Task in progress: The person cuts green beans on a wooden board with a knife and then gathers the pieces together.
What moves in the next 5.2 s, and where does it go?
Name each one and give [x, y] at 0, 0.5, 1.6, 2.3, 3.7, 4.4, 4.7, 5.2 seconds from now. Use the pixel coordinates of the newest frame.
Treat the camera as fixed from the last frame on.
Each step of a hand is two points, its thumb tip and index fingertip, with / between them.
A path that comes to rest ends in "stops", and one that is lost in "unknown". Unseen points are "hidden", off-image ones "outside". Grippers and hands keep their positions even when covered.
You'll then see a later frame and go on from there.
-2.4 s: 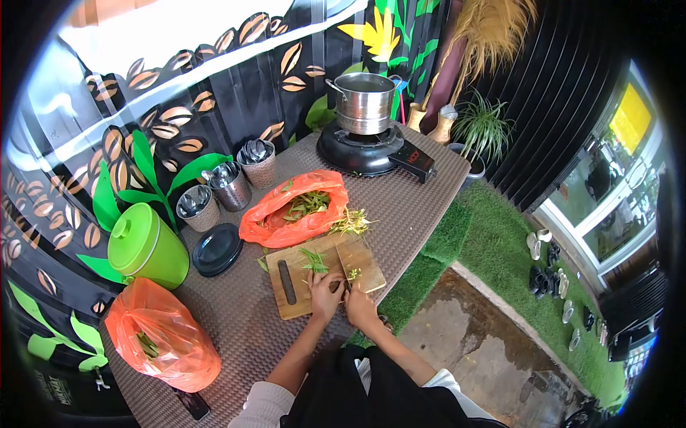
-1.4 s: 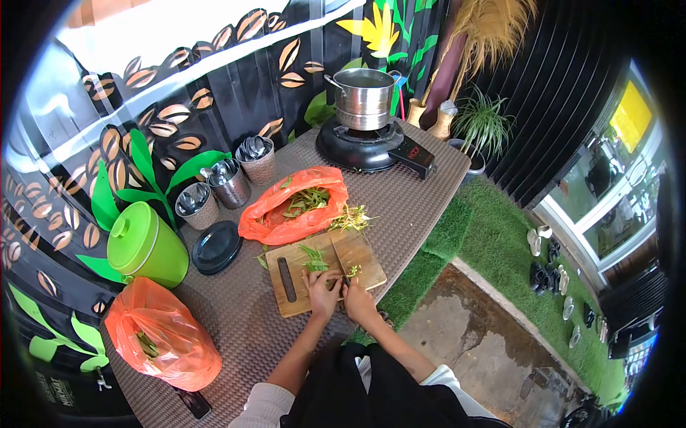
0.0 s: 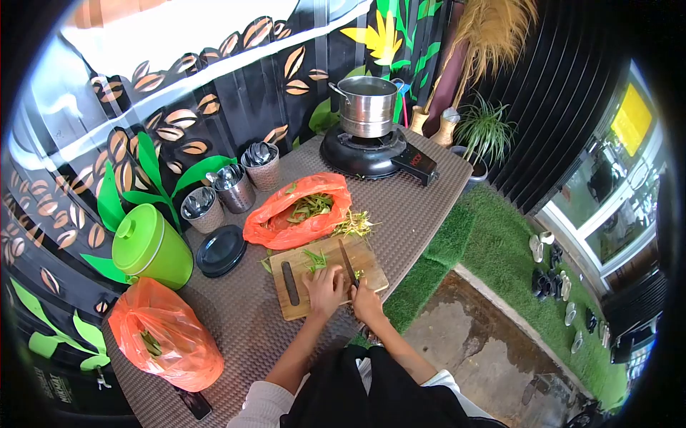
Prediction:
kitchen knife: [348, 263] [348, 263] [340, 277] [355, 268] stops
green bean pod: hidden [316, 257] [326, 256] [345, 279] stops
left hand: [341, 274]/[339, 269] [322, 254]/[315, 250] [329, 258]/[331, 255] [347, 279]/[346, 278] stops

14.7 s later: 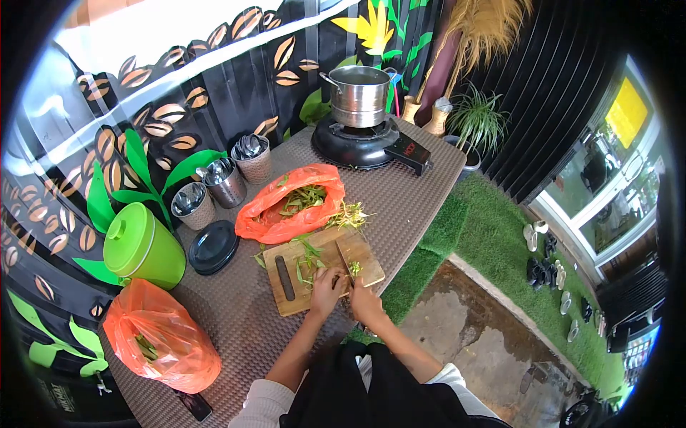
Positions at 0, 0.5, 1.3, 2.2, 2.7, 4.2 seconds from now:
green bean pod: [336, 280] [335, 281] [330, 280] [331, 283] [308, 282] [334, 277]
left hand: [342, 275]/[340, 270] [341, 275]/[338, 275] [341, 275]/[333, 268] [339, 278]/[336, 275] [298, 259]/[294, 260] [343, 279]/[344, 274]
right hand: [350, 287]/[359, 284] [347, 285]/[357, 284] [346, 283]/[355, 281] [352, 281]/[361, 277] [352, 275]/[361, 270] [356, 280]/[364, 278]

